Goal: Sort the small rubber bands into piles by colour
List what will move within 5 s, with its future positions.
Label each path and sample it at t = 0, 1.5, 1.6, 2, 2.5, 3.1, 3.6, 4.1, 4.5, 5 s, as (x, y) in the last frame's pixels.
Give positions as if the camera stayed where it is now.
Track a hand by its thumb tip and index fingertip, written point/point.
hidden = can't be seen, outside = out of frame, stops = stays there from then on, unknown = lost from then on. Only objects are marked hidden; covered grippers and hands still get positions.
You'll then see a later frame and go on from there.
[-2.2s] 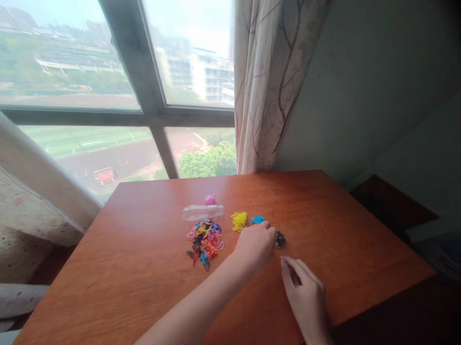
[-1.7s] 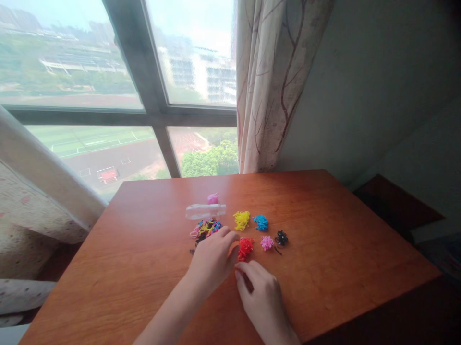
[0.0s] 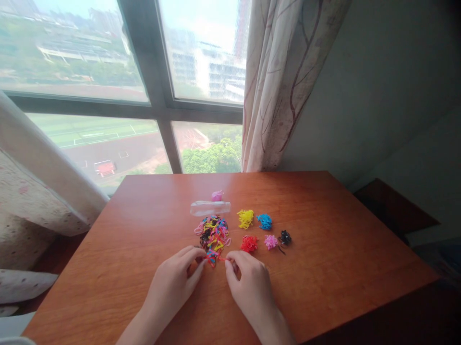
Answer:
red rubber band: hidden hidden hidden hidden (219, 268) (232, 262) (252, 251) hidden hidden hidden
left hand: (202, 261)/(207, 261) (209, 256)/(213, 255) (214, 254)/(218, 254) (241, 245)/(245, 243) (201, 260)/(206, 260) (211, 269)/(209, 274) (209, 272)/(211, 279) (204, 274)/(206, 281) (209, 264)/(210, 267) (241, 246)/(244, 249)
right hand: (232, 262)/(225, 265) (290, 247)/(287, 250) (291, 247)/(289, 251) (277, 254)/(274, 257) (252, 251)/(247, 255) (241, 267)/(236, 273) (259, 252)/(253, 253) (231, 271)/(226, 274) (224, 262)/(220, 267) (239, 278)/(231, 283)

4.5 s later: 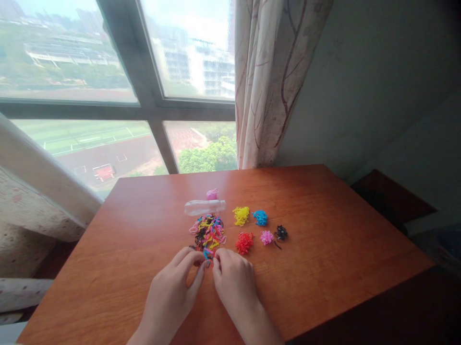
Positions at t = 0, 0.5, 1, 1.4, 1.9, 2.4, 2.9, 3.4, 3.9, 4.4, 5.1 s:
blue rubber band: hidden hidden hidden hidden hidden hidden hidden hidden (206, 258) (210, 263) (225, 258)
left hand: (203, 263)/(205, 266) (236, 243)/(239, 247) (195, 262)/(200, 262) (190, 266)/(194, 266) (194, 261)/(196, 264) (194, 256)/(194, 262) (204, 254)/(205, 258) (237, 240)/(241, 242) (187, 251)/(191, 249) (188, 252)/(191, 254) (200, 258)/(200, 265)
right hand: (220, 260)/(216, 265) (235, 276)/(227, 281) (223, 267)/(219, 266) (219, 258)/(213, 261) (252, 250)/(247, 252) (226, 265)/(221, 268) (215, 268)/(212, 272) (226, 277)/(219, 277) (215, 267)/(211, 270) (223, 265)/(219, 274) (238, 262)/(235, 269)

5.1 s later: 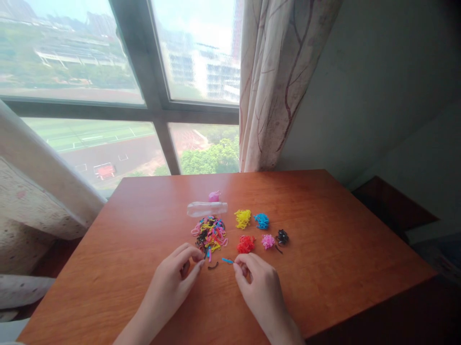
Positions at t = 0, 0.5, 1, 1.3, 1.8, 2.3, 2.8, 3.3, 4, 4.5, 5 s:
blue rubber band: (227, 261) (223, 263) (206, 263) (199, 254) stops
dark brown rubber band: (212, 266) (212, 266) (212, 266) (212, 266) (212, 266) (214, 266) (218, 285) (229, 285) (285, 254) (284, 242) hidden
blue rubber band: (208, 253) (208, 253) (208, 253) (208, 253) (208, 253) (209, 252) (261, 218) (262, 218) hidden hidden hidden
left hand: (202, 260)/(202, 267) (200, 266)/(206, 263) (204, 263)/(207, 264) (192, 259)/(195, 254) (202, 270)/(208, 269) (203, 258)/(205, 262) (258, 219)/(259, 222) (259, 220)/(258, 224) (274, 233)/(275, 236) (218, 256)/(222, 257) (195, 266)/(198, 265)
right hand: (240, 265)/(237, 271) (235, 266)/(232, 272) (248, 261)/(245, 268) (288, 240)/(286, 240) (254, 255)/(247, 253) (222, 271)/(217, 276) (229, 293)/(223, 298) (241, 292)/(234, 298) (290, 260)/(286, 262) (289, 246)/(282, 244) (281, 256)/(274, 251)

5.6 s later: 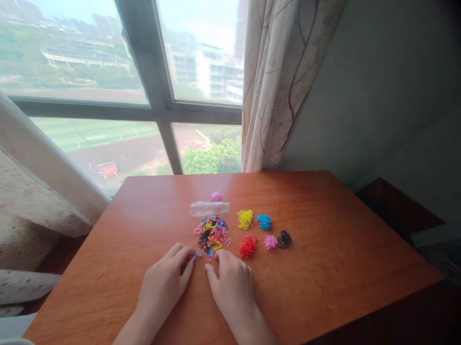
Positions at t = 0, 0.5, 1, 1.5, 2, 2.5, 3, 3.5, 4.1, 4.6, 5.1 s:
blue rubber band: (199, 255) (203, 256) (239, 235) (262, 220) (266, 214) hidden hidden hidden hidden hidden hidden
pink rubber band: (211, 258) (214, 256) (223, 271) (239, 270) (243, 270) (271, 247) hidden hidden hidden hidden hidden
blue rubber band: hidden hidden hidden hidden hidden hidden hidden (212, 254) (211, 255) (215, 258) (266, 216)
left hand: (192, 257)/(194, 260) (195, 257)/(198, 259) (229, 237)/(232, 240) (254, 222)/(256, 224) (262, 217)/(264, 217) (250, 232)/(253, 231) (219, 259)/(225, 262) (205, 265)/(210, 264) (203, 263)/(205, 261) (205, 260)/(208, 265) (263, 221)/(262, 223)
right hand: (213, 266)/(214, 263) (221, 260)/(215, 264) (232, 275)/(227, 281) (249, 277)/(244, 285) (253, 278)/(247, 283) (274, 251)/(269, 255) (283, 234)/(279, 236) (276, 225)/(272, 226) (291, 238)/(288, 240) (292, 239)/(288, 240) (264, 268)/(258, 270)

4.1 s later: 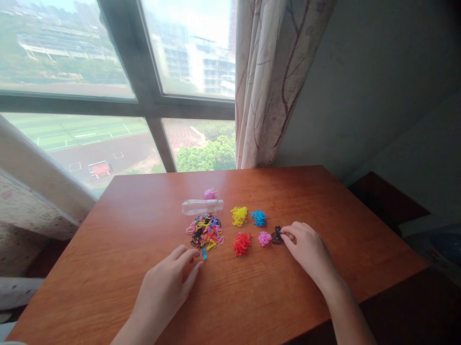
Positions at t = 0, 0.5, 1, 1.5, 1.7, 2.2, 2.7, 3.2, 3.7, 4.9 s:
blue rubber band: (204, 254) (208, 257) (259, 213) (262, 214) hidden hidden hidden hidden hidden hidden
left hand: (196, 262)/(199, 260) (198, 259)/(202, 264) (257, 218)/(256, 220) (258, 216)/(260, 217) (256, 217)/(258, 215) (193, 241)/(196, 240) (191, 256)/(192, 258) (190, 257)/(193, 260) (191, 256)/(194, 260) (216, 253)/(221, 258)
right hand: (285, 234)/(282, 236) (286, 235)/(282, 236) (258, 265)/(252, 267) (285, 254)/(283, 257) (287, 251)/(283, 254) (271, 252)/(266, 254) (206, 258)/(202, 260) (219, 256)/(216, 261) (265, 221)/(264, 226) (243, 274)/(240, 282)

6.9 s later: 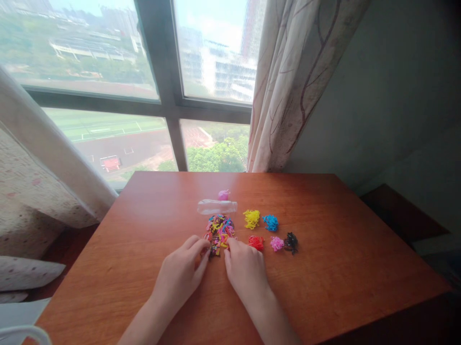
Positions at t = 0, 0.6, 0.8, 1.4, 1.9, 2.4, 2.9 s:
yellow rubber band: (224, 246) (223, 242) (222, 244) (222, 249) (223, 247) (251, 215) hidden
red rubber band: hidden hidden (219, 248) (224, 255) (229, 261) stops
left hand: (206, 252)/(210, 253) (209, 253)/(214, 251) (214, 255)/(220, 248) (208, 251)/(212, 250) (221, 257)/(223, 264) (213, 259)/(221, 259) (209, 256)/(215, 254)
right hand: (230, 252)/(228, 252) (228, 248)/(225, 249) (224, 249)/(219, 253) (223, 251)/(220, 255) (223, 245)/(220, 248) (257, 217)/(254, 218) (236, 262)/(235, 263)

